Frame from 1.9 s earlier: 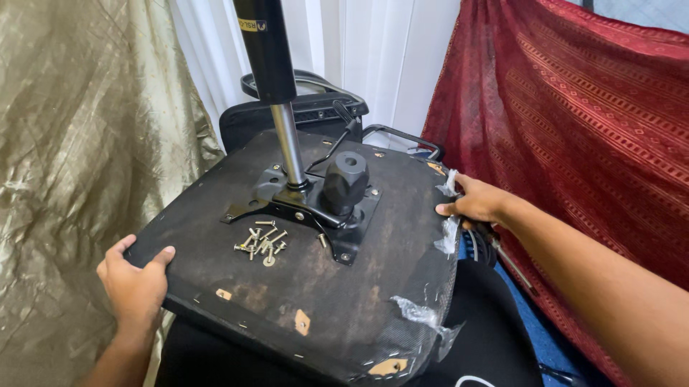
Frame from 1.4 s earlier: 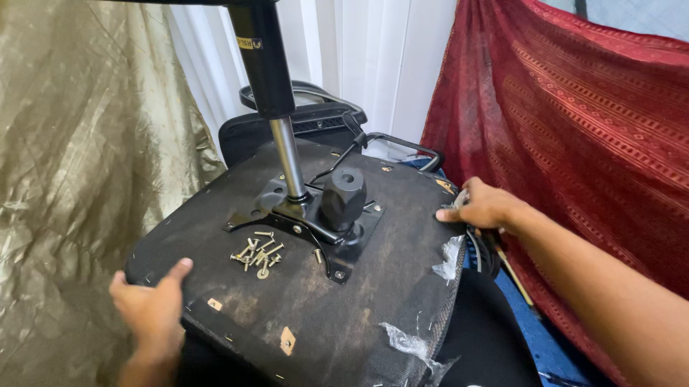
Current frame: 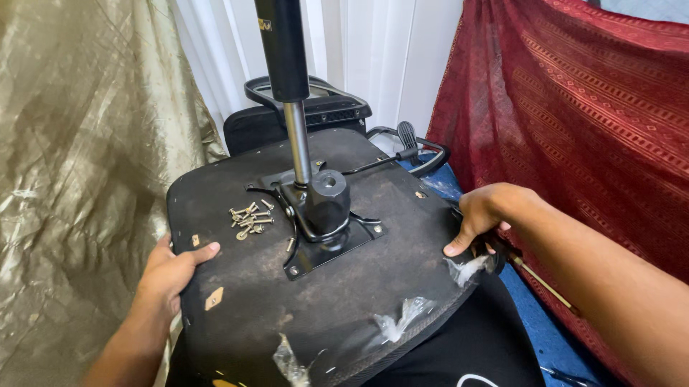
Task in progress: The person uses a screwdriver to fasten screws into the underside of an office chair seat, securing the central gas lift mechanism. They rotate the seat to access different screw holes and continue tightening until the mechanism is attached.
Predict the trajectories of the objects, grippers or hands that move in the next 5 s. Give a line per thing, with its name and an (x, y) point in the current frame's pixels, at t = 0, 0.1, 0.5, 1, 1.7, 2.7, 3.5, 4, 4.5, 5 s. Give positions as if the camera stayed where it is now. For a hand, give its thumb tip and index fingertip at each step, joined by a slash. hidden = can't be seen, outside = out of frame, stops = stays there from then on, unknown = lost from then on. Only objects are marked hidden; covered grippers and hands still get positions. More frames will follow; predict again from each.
red and black screwdriver: (515, 258) (519, 267) (526, 304) (528, 328) (499, 299) (426, 192) (366, 193) (366, 197) (374, 198) (376, 208)
silver mounting screw: (378, 229) (378, 229) (378, 229) (378, 229) (378, 229) (378, 229) (350, 243) stops
left hand: (216, 247)/(200, 227) (216, 243)/(202, 225) (214, 235)/(189, 221) (214, 236)/(181, 223) (216, 245)/(185, 243) (353, 257)/(357, 243) (360, 252)/(358, 243) (362, 253)/(357, 245) (364, 249)/(358, 248) (365, 253)/(359, 251)
right hand: (449, 256)/(480, 248) (451, 266)/(480, 253) (450, 304)/(497, 281) (437, 317)/(481, 293) (429, 257)/(461, 264) (429, 138)/(431, 119) (356, 165)/(361, 140) (368, 174)/(359, 149) (391, 155)/(383, 156) (395, 135)/(390, 174)

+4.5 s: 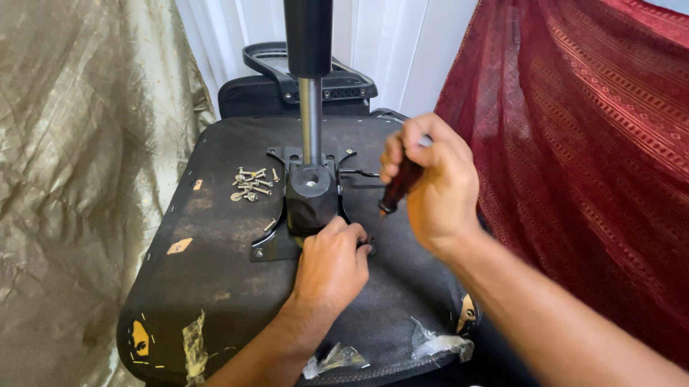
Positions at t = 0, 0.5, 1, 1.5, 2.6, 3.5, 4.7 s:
left hand: (368, 245)/(362, 244) (368, 250)/(363, 247) (370, 251)/(362, 249) (367, 249)/(361, 245) (368, 241)/(375, 228) (370, 246)/(371, 234) (374, 248)/(370, 237)
right hand: (420, 146)/(410, 147) (428, 123)/(414, 168) (391, 117)/(385, 133) (383, 138)/(396, 125) (396, 158)/(402, 139) (391, 152)/(387, 133) (387, 152)/(386, 127)

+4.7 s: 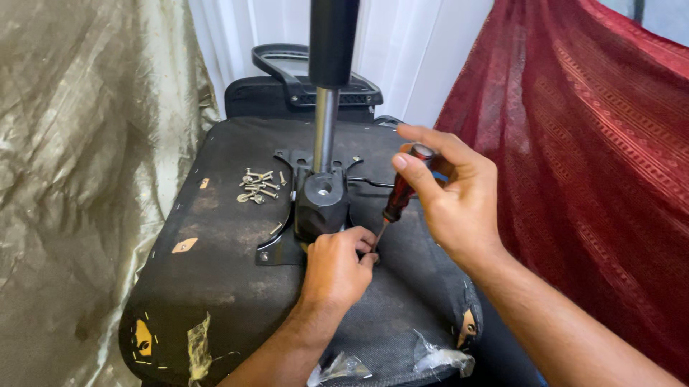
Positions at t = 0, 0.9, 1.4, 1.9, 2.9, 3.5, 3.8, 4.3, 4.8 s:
left hand: (374, 255)/(371, 244) (375, 259)/(368, 252) (377, 258)/(371, 249) (378, 257)/(374, 245) (377, 255)/(377, 242) (378, 245)/(385, 230) (379, 248)/(383, 237) stops
right hand: (397, 163)/(398, 137) (413, 165)/(391, 152) (399, 165)/(390, 144) (402, 157)/(395, 144) (405, 152)/(387, 139) (434, 143)/(410, 128) (419, 159)/(419, 136) (441, 151)/(426, 131) (452, 147)/(429, 125)

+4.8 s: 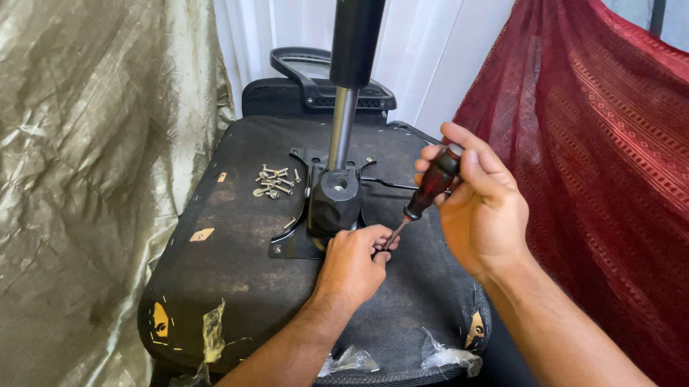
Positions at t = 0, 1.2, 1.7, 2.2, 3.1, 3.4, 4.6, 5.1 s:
right hand: (467, 150)/(445, 128) (468, 147)/(445, 138) (443, 154)/(441, 147) (449, 148)/(439, 146) (434, 156)/(429, 144) (454, 147)/(427, 145) (451, 146)/(428, 140) (444, 148)/(432, 144)

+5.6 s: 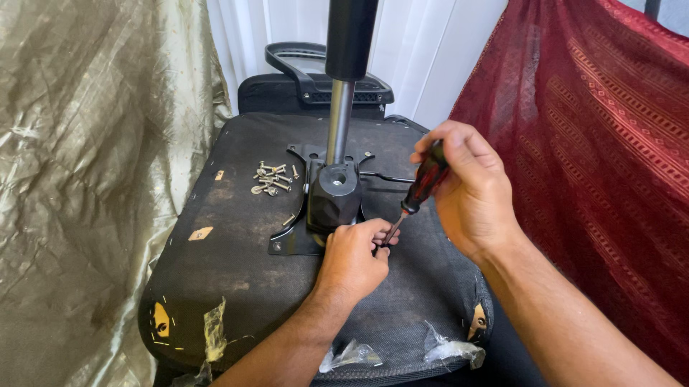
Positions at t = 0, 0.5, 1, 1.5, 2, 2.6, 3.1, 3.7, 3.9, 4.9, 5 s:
right hand: (459, 132)/(435, 134) (471, 126)/(432, 130) (459, 131)/(434, 129) (458, 130)/(438, 135) (470, 120)/(437, 133) (459, 130)/(433, 129) (425, 149)/(423, 129) (433, 140)/(428, 124) (450, 130)/(425, 115) (464, 124)/(438, 113) (466, 123)/(439, 115)

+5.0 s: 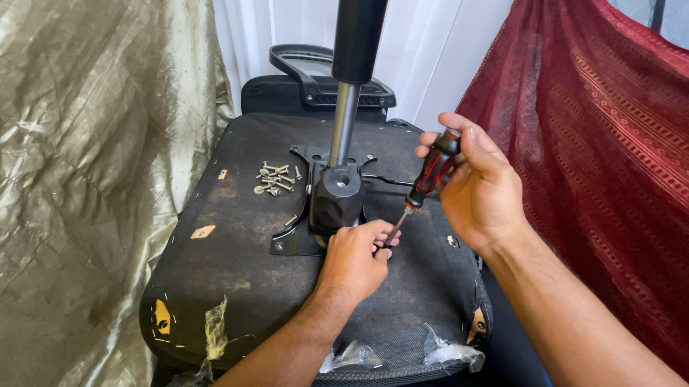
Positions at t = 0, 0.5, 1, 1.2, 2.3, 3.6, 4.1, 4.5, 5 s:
right hand: (470, 128)/(443, 120) (471, 131)/(444, 123) (454, 133)/(434, 128) (467, 126)/(438, 127) (471, 123)/(438, 135) (450, 137)/(433, 139) (444, 132)/(430, 137) (455, 127)/(432, 138) (461, 123)/(435, 128)

